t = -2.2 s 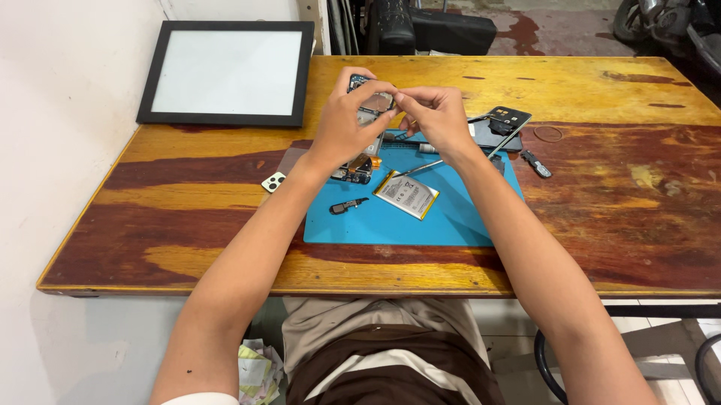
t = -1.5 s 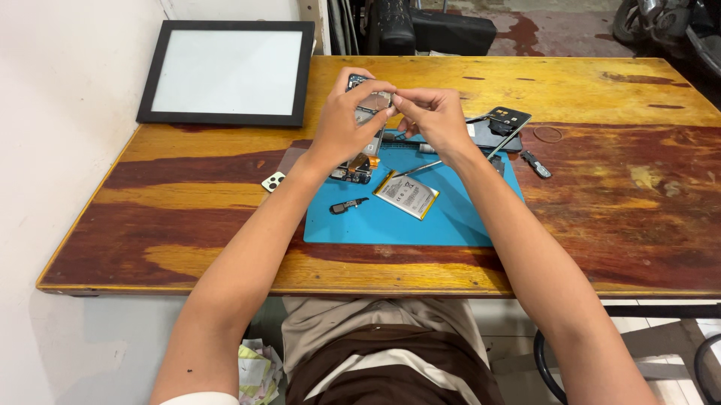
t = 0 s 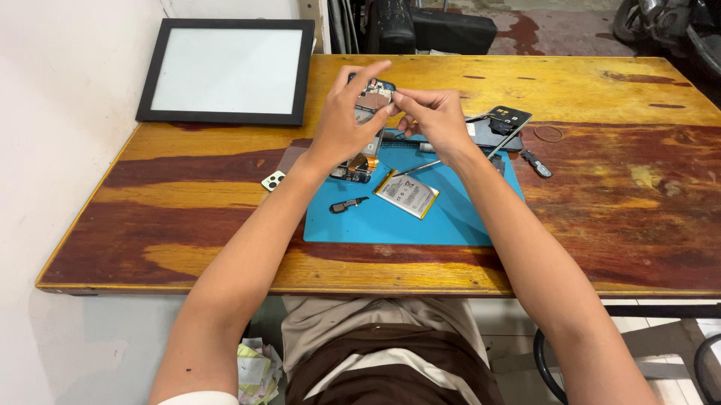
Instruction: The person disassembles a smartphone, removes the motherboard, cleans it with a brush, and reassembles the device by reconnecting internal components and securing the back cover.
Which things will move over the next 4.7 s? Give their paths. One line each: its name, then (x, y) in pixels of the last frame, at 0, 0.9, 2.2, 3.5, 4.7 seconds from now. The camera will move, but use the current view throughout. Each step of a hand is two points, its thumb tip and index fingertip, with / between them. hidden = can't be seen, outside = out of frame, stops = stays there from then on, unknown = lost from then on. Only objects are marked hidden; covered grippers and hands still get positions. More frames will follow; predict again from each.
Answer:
left hand: (389, 111)/(386, 67) (383, 93)/(370, 81) stops

